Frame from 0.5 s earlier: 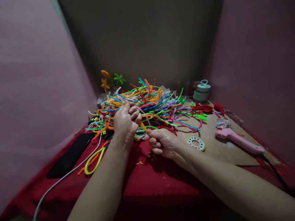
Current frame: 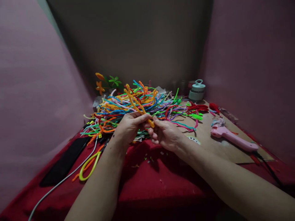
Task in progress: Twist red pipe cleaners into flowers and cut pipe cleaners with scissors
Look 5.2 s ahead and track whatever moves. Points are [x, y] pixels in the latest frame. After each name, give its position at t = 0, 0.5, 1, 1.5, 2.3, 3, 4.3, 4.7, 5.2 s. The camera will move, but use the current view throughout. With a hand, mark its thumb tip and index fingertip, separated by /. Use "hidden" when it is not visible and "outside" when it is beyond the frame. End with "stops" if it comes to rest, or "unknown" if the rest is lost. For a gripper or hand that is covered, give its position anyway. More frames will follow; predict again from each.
bunch of orange pipe cleaners: [140, 109] [140, 109] [142, 109] [144, 110] [147, 115] [148, 113] [146, 112] [144, 116] [145, 122]
left hand: [151, 116]/[151, 119] [151, 116]/[151, 118] [151, 117]/[148, 121] [152, 116]/[149, 119] [150, 115]/[147, 118] [153, 119]/[149, 123] [141, 116]/[137, 95] [144, 123]/[146, 121] [145, 129]/[144, 135]
right hand: [152, 118]/[148, 125] [149, 125]/[149, 126] [148, 125]/[150, 128] [149, 125]/[150, 127] [148, 127]/[151, 130] [150, 126]/[152, 129] [151, 126]/[153, 127] [151, 128]/[153, 130] [150, 134]/[151, 136]

